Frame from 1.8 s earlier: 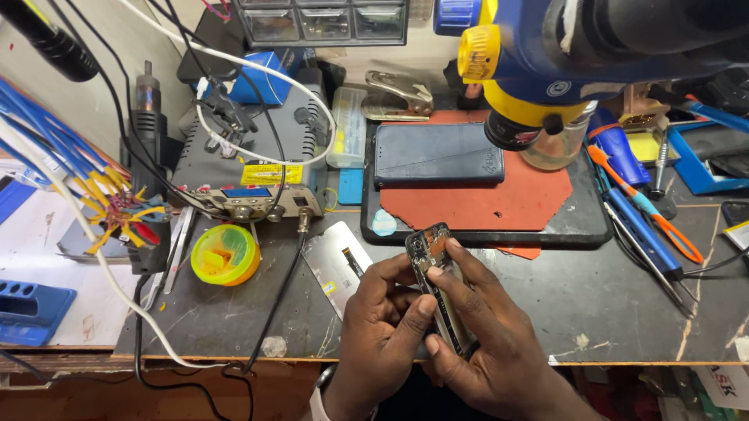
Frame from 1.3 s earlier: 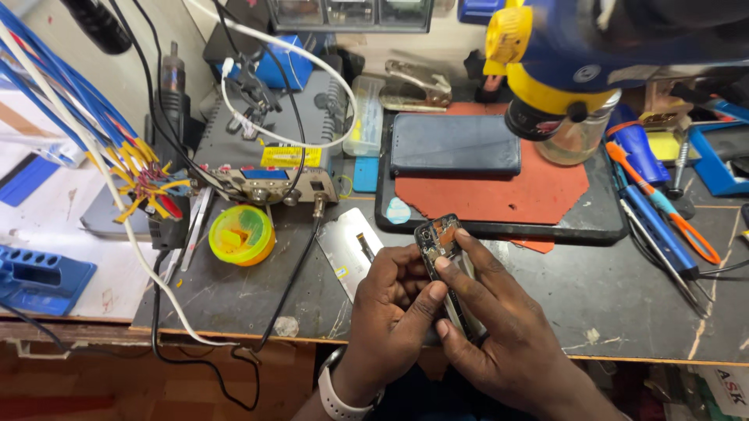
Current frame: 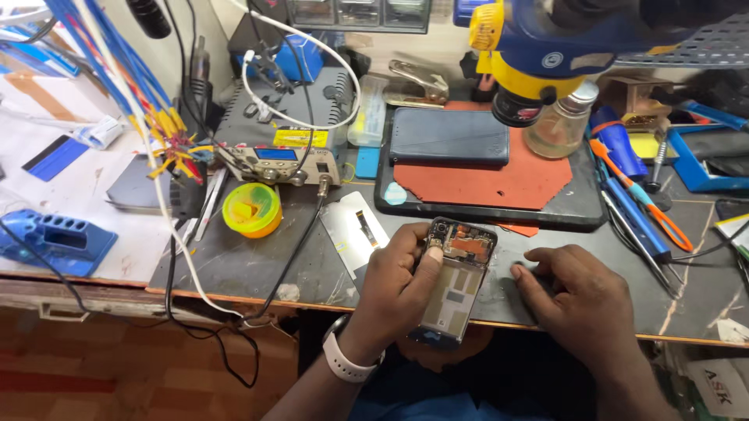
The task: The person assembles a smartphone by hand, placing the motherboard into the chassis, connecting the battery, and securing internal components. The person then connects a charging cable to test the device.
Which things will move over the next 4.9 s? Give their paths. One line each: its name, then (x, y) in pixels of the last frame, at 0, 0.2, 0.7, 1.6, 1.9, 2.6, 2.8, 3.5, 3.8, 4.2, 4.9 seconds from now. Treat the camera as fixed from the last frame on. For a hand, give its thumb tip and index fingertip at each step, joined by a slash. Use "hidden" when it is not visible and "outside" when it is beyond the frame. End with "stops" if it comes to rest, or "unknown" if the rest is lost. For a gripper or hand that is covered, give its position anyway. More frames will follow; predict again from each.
open smartphone chassis: (453, 282) (431, 282) (428, 265) (421, 265) (418, 261) (459, 247) (458, 246) (447, 253) (455, 261) (459, 270) (462, 280)
white phone battery with yellow edges: (737, 233) (737, 233) (737, 233) outside outside (470, 277) (467, 274) (449, 268) (455, 274) (457, 286) (459, 299)
left hand: (433, 251)/(437, 237) (419, 250)/(424, 236) (402, 240)/(402, 216) (396, 244)/(397, 219) (390, 239)/(392, 217) (424, 237)/(432, 209) (423, 237)/(434, 208) (438, 253)/(426, 199) (450, 269)/(432, 198) (451, 279)/(437, 206) (445, 274)/(447, 218)
right hand: (512, 271)/(525, 257) (520, 271)/(532, 261) outside outside outside (478, 260)/(484, 246) (474, 249)/(480, 237) (464, 284)/(466, 251) (496, 248)/(478, 230) (484, 247)/(470, 240) (486, 275)/(474, 246)

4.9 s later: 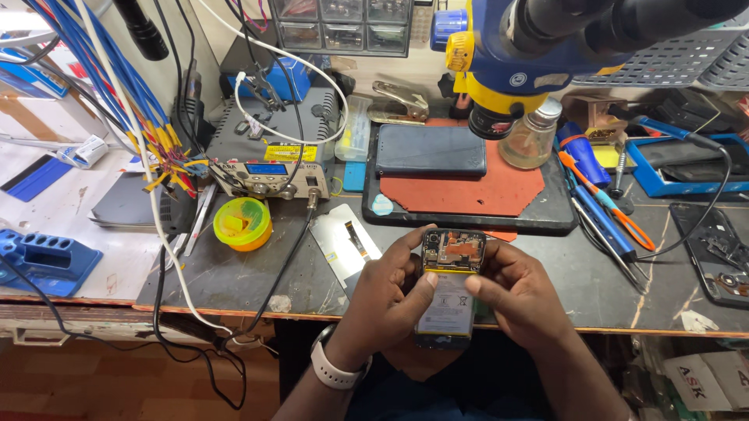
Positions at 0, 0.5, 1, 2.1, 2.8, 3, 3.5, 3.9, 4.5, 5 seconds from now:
open smartphone chassis: (448, 287) (458, 294) (463, 292) (458, 282) (474, 292) (474, 294) (473, 292) (472, 292) (463, 293) (452, 283)
white phone battery with yellow edges: (446, 304) (455, 318) (460, 319) (453, 327) (461, 330) (461, 335) (462, 333) (462, 330) (461, 323) (453, 303)
left hand: (432, 281)/(431, 227) (441, 294)/(440, 228) (445, 295)/(443, 224) (441, 298)/(440, 230) (448, 314)/(449, 238) (443, 326)/(449, 242) (440, 322)/(448, 239) (438, 319)/(444, 235) (437, 306)/(438, 229) (431, 280)/(426, 213)
right hand: (471, 280)/(458, 254) (452, 278)/(454, 253) (457, 273)/(459, 253) (462, 294)/(456, 279) (469, 304)/(471, 273) (465, 313)/(470, 274) (464, 306)/(470, 277) (461, 299)/(463, 270) (454, 284)/(452, 260) (443, 258)/(441, 236)

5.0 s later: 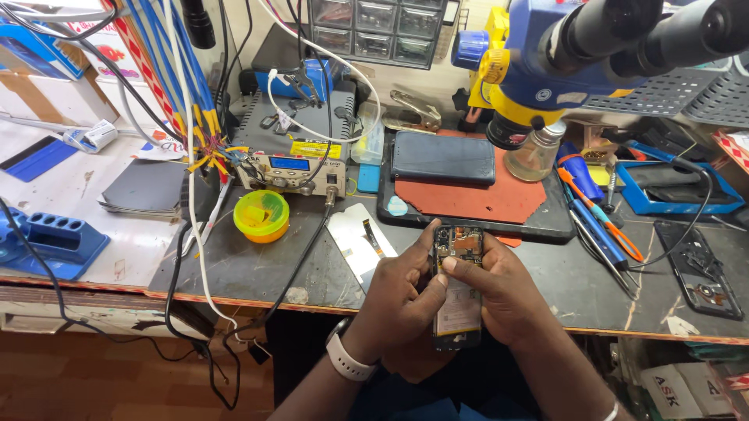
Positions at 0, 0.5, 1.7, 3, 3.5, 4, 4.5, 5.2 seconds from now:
open smartphone chassis: (458, 285) (459, 287) (437, 274) (425, 275) stops
white phone battery with yellow edges: (459, 304) (460, 305) (439, 287) (428, 288) stops
left hand: (440, 280)/(436, 217) (441, 281)/(436, 217) (415, 252)/(422, 230) (407, 253)/(412, 235) (404, 261)/(415, 238) (401, 268)/(415, 244) (403, 263)/(415, 242) (399, 262)/(413, 243)
right hand: (450, 261)/(446, 241) (448, 258)/(447, 240) (439, 293)/(437, 254) (429, 294)/(428, 258) stops

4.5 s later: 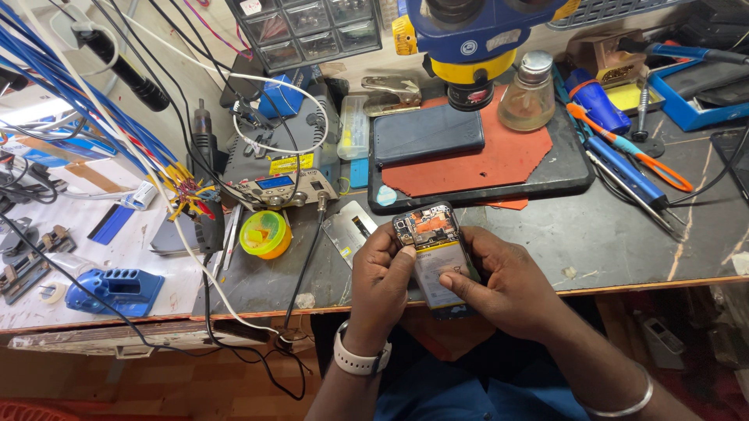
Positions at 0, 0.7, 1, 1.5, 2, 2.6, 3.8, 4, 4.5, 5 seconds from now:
left hand: (411, 249)/(421, 225) (410, 247)/(421, 225) (413, 249)/(421, 225) (413, 244)/(423, 223) (410, 251)/(424, 226) (409, 260)/(423, 234) (418, 266)/(429, 232) (420, 261)/(425, 231) (419, 254)/(424, 232) (420, 247)/(428, 226)

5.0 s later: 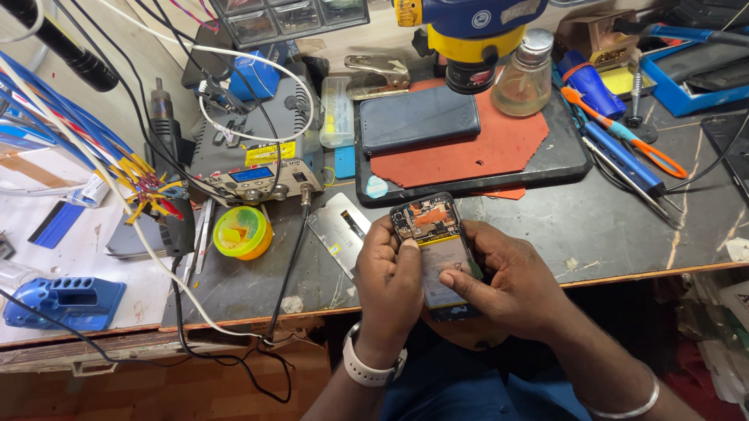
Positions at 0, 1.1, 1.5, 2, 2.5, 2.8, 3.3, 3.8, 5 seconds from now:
open smartphone chassis: (438, 256) (437, 255) (437, 255) (436, 254) (447, 246) (450, 247) (454, 251) (464, 242) (494, 203)
white phone battery with yellow edges: (444, 271) (443, 270) (441, 270) (441, 270) (451, 257) (454, 258) (457, 261) (466, 243) (503, 197)
left hand: (412, 240)/(419, 218) (410, 241)/(420, 219) (407, 240)/(419, 219) (409, 239)/(417, 220) (399, 234)/(417, 212) (410, 243)/(396, 200) (410, 245)/(415, 228) (424, 231)/(422, 218) (441, 214)/(438, 211)
right hand: (445, 280)/(441, 229) (445, 277)/(441, 227) (444, 277)/(439, 228) (443, 277)/(436, 227) (455, 257)/(444, 213) (460, 251)/(442, 208) (463, 252)/(445, 214) (477, 235)/(447, 212) (513, 191)/(497, 182)

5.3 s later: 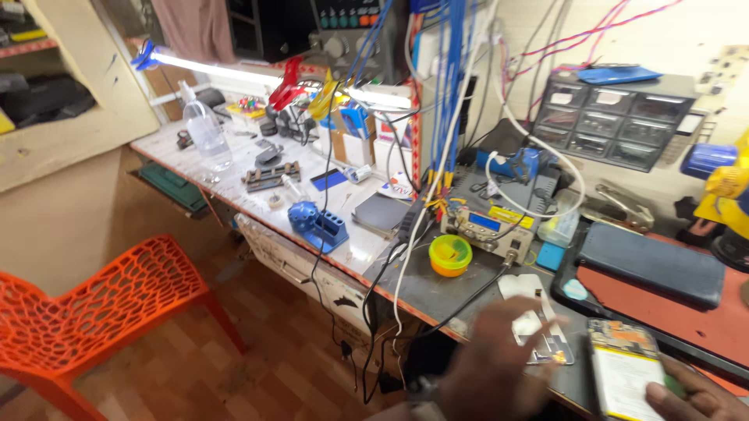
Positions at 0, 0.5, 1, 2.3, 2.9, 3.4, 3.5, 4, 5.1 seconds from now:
open smartphone chassis: (628, 372) (609, 365) (630, 370) stops
white phone battery with yellow edges: (630, 385) (612, 375) (634, 379) stops
grey-blue charging cable: (316, 263) (313, 258) (326, 356) (335, 354) outside (355, 355) (353, 353) (348, 281) outside
left hand: (541, 361)/(542, 318) (330, 273)/(314, 256) (346, 369)/(357, 375) (287, 301)/(298, 300) (317, 347)/(287, 347) (322, 154)/(311, 97) (329, 127)/(326, 59) (332, 125)/(343, 62) (615, 118)/(614, 115)
right hand: (639, 374)/(649, 350) (625, 364)/(649, 344) outside/(559, 388) outside outside (503, 407)/(494, 405) (502, 407)/(493, 404) outside (707, 380)/(713, 373)

